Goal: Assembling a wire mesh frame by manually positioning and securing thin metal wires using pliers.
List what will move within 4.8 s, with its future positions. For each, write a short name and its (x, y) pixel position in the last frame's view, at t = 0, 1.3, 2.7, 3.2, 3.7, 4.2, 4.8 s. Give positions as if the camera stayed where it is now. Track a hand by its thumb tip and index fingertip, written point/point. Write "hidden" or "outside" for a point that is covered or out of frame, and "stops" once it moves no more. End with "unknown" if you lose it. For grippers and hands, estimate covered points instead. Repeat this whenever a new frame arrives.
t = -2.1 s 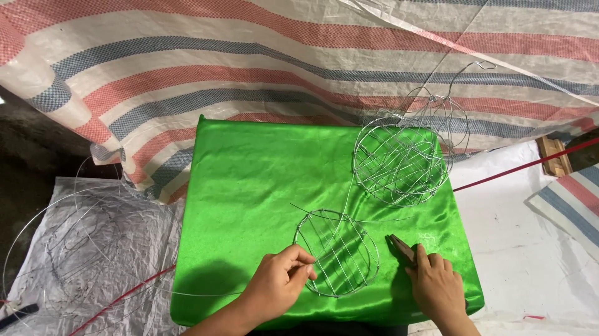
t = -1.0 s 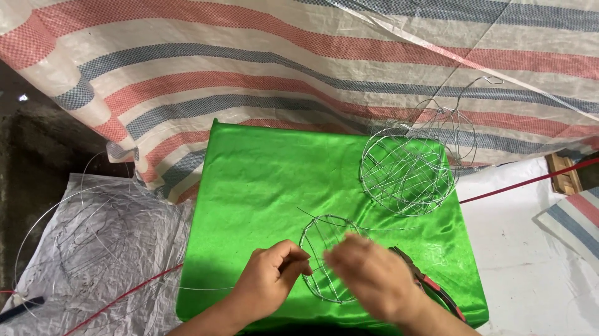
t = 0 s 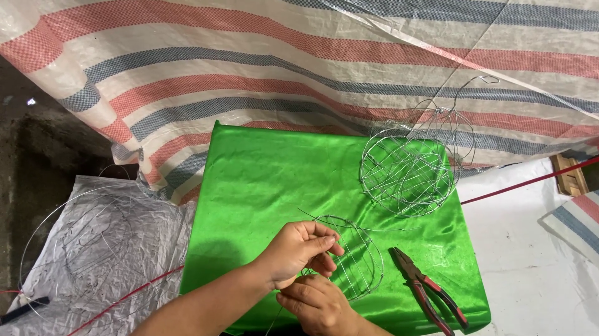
red and black pliers: (423, 286) (423, 286) (422, 279) (367, 302) (360, 301) (353, 295) (354, 290)
long thin wire: (279, 313) (250, 241) (252, 258) stops
left hand: (334, 240)/(337, 240) (342, 252)/(335, 265) (336, 258)/(338, 264) (339, 258)/(340, 262) (337, 257)/(339, 265) (339, 257)/(341, 264) (341, 256)/(339, 255)
right hand: (288, 301)/(278, 297) (372, 253)/(366, 252) (414, 297)/(429, 278) (363, 329)/(353, 333) (355, 330)/(351, 314) (349, 327)/(342, 310) (347, 324)/(341, 310)

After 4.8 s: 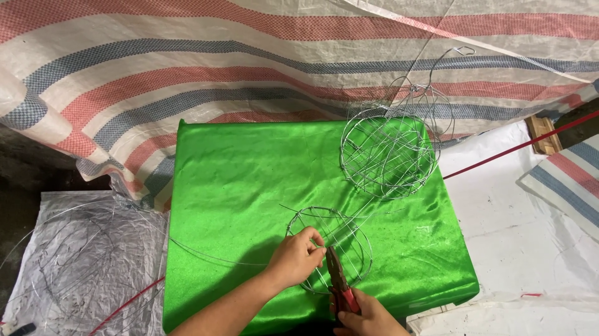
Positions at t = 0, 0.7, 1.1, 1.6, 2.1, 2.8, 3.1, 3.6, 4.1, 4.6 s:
red and black pliers: (341, 285) (338, 275) (339, 275) (339, 278) (343, 277) (358, 306) (412, 283) (406, 259) (423, 264) (423, 264)
long thin wire: (232, 263) (231, 267) (232, 271) (232, 270) (233, 268) (233, 262) (225, 255) (228, 243) (266, 218) (272, 203)
left hand: (325, 250)/(323, 249) (324, 259)/(321, 239) (323, 262)/(323, 232) (325, 263)/(326, 234) (330, 264)/(333, 233) (322, 273)/(330, 251) (309, 255)/(312, 250) (298, 237)/(311, 221) (363, 269)/(388, 252) (275, 215)/(275, 193)
right hand: (339, 315)/(332, 301) (338, 299)/(340, 290) (339, 294)/(340, 283) (331, 306)/(329, 293) (334, 297)/(345, 297) outside/(347, 317) (419, 312)/(409, 287) (403, 272)/(417, 252) (286, 254)/(299, 213) (336, 211)/(321, 211)

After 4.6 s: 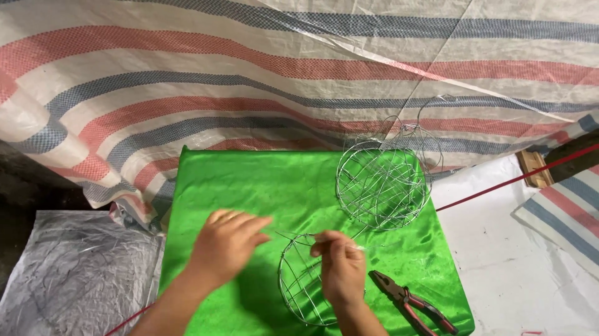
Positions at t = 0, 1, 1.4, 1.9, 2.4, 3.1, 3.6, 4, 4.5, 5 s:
long thin wire: (271, 229) (263, 182) (257, 165) (296, 173) (292, 173) (264, 180) stops
short wire piece: (339, 247) (339, 247) (339, 247) (339, 247) (339, 247) (339, 247) (320, 258) (324, 253) (310, 244) (259, 217)
left hand: (273, 241)/(275, 219) (243, 189)/(249, 186) (224, 179)/(230, 176) (299, 176)/(303, 176) (299, 178)/(299, 178) (275, 203)/(276, 184) (292, 259)/(292, 248) (276, 267)/(273, 253) (272, 253)/(272, 249) (229, 246)/(231, 245)
right hand: (333, 238)/(318, 237) (405, 266)/(394, 258) (436, 267)/(425, 259) (433, 269)/(423, 262) (409, 242)/(408, 235) (400, 244)/(401, 237) (369, 253)/(341, 239) (359, 242)/(355, 240) (356, 248)/(352, 240) (365, 249)/(362, 242)

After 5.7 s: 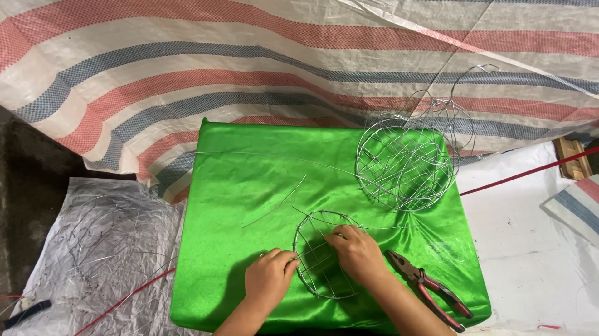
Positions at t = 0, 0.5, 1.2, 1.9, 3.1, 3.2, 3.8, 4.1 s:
round wire mesh frame: (335, 255) (338, 254) (339, 255) (340, 257) (375, 263) (377, 264) (355, 264) (355, 264)
short wire piece: (323, 245) (340, 244) (348, 249) (354, 247) (376, 245) (376, 248) (352, 250) (348, 253)
left hand: (298, 261)/(296, 257) (297, 256)/(292, 253) (301, 256)/(296, 262) (302, 258)/(297, 260) (328, 254)/(334, 249) (330, 256)/(337, 248) (324, 251)/(331, 244) (327, 250)/(334, 245)
right hand: (342, 241)/(328, 235) (369, 230)/(371, 228) (362, 220)/(368, 224) (362, 223)/(363, 238) (412, 237)/(412, 238) (413, 238)/(414, 240) (392, 252)/(407, 237) (358, 257)/(356, 253)

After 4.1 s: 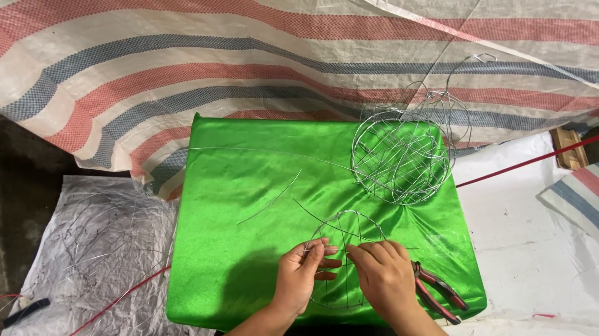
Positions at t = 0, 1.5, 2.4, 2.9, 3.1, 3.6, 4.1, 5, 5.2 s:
round wire mesh frame: (348, 259) (346, 271) (346, 262) (343, 263) (340, 267) (341, 264) (334, 261) stops
left hand: (321, 246)/(328, 241) (321, 249)/(333, 242) (312, 261)/(320, 244) (310, 262)/(319, 246) (307, 261)/(318, 248) (305, 259)/(315, 243) (307, 256)/(301, 243) (299, 252)/(309, 258) (291, 258)/(312, 255)
right hand: (352, 252)/(349, 248) (360, 248)/(353, 251) (392, 247)/(388, 238) (390, 242)/(382, 242) (388, 243)/(382, 249) (386, 242)/(382, 238) (378, 243)/(375, 242) stops

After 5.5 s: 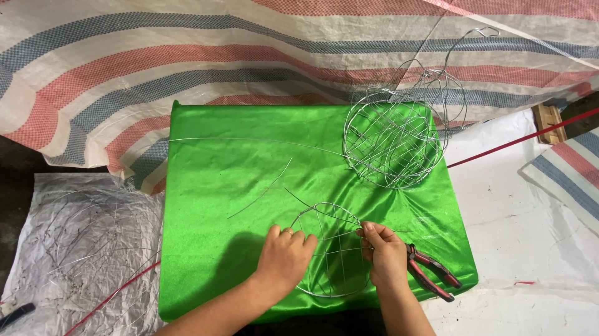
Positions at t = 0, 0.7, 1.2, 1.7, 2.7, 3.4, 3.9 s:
short wire piece: (333, 236) (338, 238) (333, 273) (332, 290) (332, 297) (375, 221) (358, 211)
left hand: (296, 244)/(303, 249) (293, 236)/(312, 237) (321, 279)/(322, 285) (328, 299)/(320, 311) (325, 299)/(322, 308) (301, 238)/(299, 225) (310, 233)/(299, 206)
right hand: (367, 225)/(365, 228) (363, 237)/(365, 221) (349, 280)/(338, 273) (343, 292)/(336, 295) (345, 294)/(338, 296) (382, 236)/(383, 226) (366, 221)/(364, 218)

